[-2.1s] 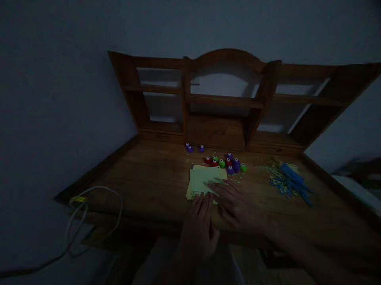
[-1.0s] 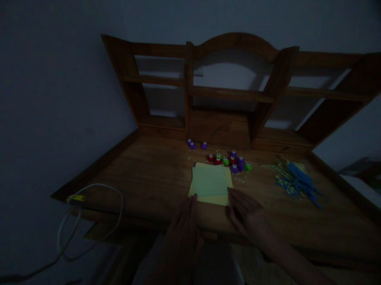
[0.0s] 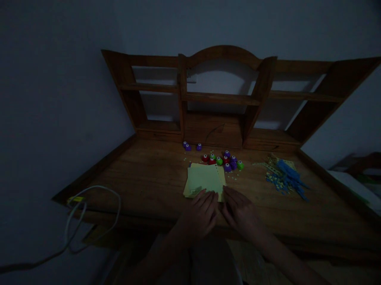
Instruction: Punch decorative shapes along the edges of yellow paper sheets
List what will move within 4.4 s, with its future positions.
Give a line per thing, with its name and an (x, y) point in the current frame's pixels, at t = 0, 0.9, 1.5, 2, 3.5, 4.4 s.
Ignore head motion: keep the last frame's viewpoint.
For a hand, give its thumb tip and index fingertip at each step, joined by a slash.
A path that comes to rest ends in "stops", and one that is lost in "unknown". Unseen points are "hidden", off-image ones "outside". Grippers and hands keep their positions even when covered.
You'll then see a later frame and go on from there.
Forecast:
pale yellow paper sheet with punched edges: (204, 180) (206, 181) (200, 180) (199, 179) (196, 182) (206, 174)
left hand: (217, 215)/(220, 198) (187, 218)/(195, 201) (197, 219)/(203, 200) (191, 218)/(195, 196) (173, 191)/(176, 182) (186, 174)/(188, 174)
right hand: (226, 205)/(222, 194) (226, 204)/(222, 194) (210, 211)/(201, 197) (217, 211)/(207, 197) (199, 197)/(200, 192) (204, 186)/(204, 185)

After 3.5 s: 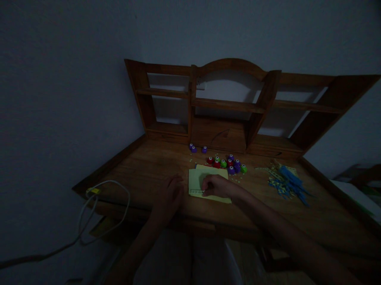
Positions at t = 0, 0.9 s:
pale yellow paper sheet with punched edges: (202, 181) (212, 174)
left hand: (182, 188)/(185, 180) (193, 173)/(195, 174)
right hand: (205, 196)/(205, 191) (209, 186)/(210, 185)

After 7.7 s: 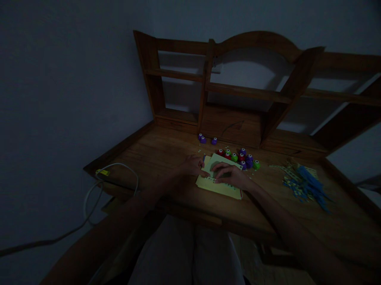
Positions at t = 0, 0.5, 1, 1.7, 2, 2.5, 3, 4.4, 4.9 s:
narrow punched yellow paper strip: (219, 183) (218, 183) (217, 185) (216, 186) (221, 185) (218, 189) (221, 185) (234, 197) (292, 173)
right hand: (217, 183)/(216, 181) (219, 183)/(218, 180) (221, 187)/(219, 184) (223, 186)/(222, 185) (226, 189)/(222, 182) (228, 190)/(226, 188) (230, 188)/(228, 185) (244, 196)/(243, 196) (323, 183)/(318, 182)

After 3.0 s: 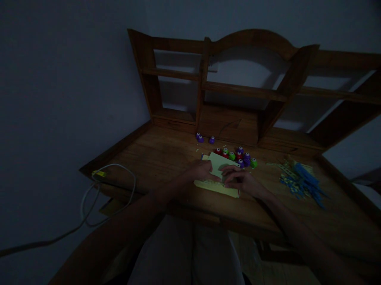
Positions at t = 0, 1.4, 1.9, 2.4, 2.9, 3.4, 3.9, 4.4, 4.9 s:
narrow punched yellow paper strip: (219, 184) (233, 196) (290, 171) (286, 171) (282, 171) stops
left hand: (220, 180)/(211, 172) (221, 181)/(211, 172) (221, 182)/(213, 173) (231, 190)/(230, 183) (218, 186)/(231, 179) (208, 184)/(214, 178) (216, 185)/(211, 181) (218, 180)/(215, 180) (216, 178)/(215, 180)
right hand: (228, 187)/(226, 184) (242, 195)/(240, 194) (319, 180)/(314, 179) unknown

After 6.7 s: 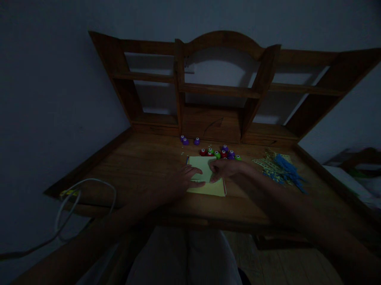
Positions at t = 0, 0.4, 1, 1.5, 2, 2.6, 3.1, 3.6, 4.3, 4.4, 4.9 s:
right hand: (212, 183)/(216, 173) (216, 183)/(218, 174) (221, 184)/(219, 176) (221, 178)/(219, 179) (219, 185)/(219, 182) (214, 188)/(215, 185) (213, 183)/(214, 186) stops

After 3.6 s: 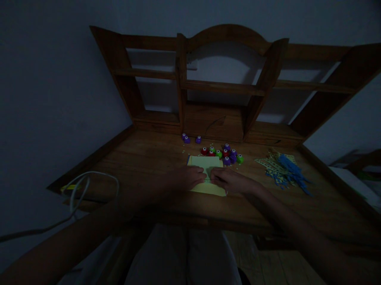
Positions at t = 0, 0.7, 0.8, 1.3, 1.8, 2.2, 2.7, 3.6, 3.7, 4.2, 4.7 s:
left hand: (202, 181)/(202, 183) (203, 180)/(205, 179) (203, 181)/(208, 178) (199, 189)/(207, 185) (200, 193)/(208, 186) (201, 197)/(208, 185) (201, 201)/(206, 184) (199, 208)/(203, 187) (202, 209)/(208, 187) (202, 212)/(203, 189) (184, 198)/(186, 180)
right hand: (214, 181)/(216, 185) (215, 181)/(215, 184) (215, 181)/(216, 184) (215, 182)/(216, 184) (215, 182)/(215, 184) (213, 179)/(211, 178) (209, 196)/(208, 187) (214, 198)/(205, 183) (214, 198)/(205, 184) (215, 199)/(208, 183) (227, 194)/(221, 179)

